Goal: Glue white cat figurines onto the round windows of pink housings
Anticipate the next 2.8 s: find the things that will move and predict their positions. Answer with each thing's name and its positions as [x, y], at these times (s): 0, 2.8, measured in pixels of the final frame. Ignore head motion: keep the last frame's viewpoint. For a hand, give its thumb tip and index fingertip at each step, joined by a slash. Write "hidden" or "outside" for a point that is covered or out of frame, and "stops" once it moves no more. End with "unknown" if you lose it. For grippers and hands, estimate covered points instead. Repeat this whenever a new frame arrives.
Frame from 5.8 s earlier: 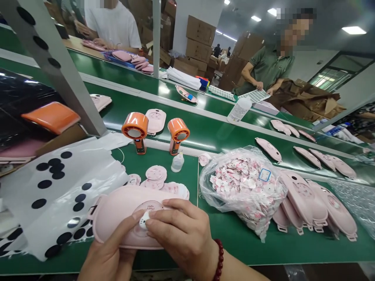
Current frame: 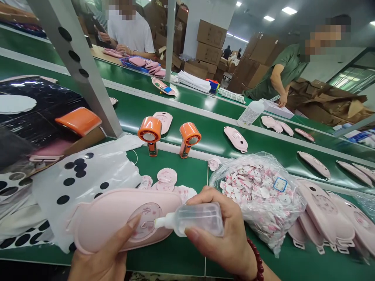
pink oval housing: [124, 220] [150, 216]
small clear glue bottle: [193, 221] [190, 164]
left hand: [140, 210]/[121, 194] [156, 208]/[147, 195]
right hand: [185, 232]/[187, 213] [159, 223]/[162, 213]

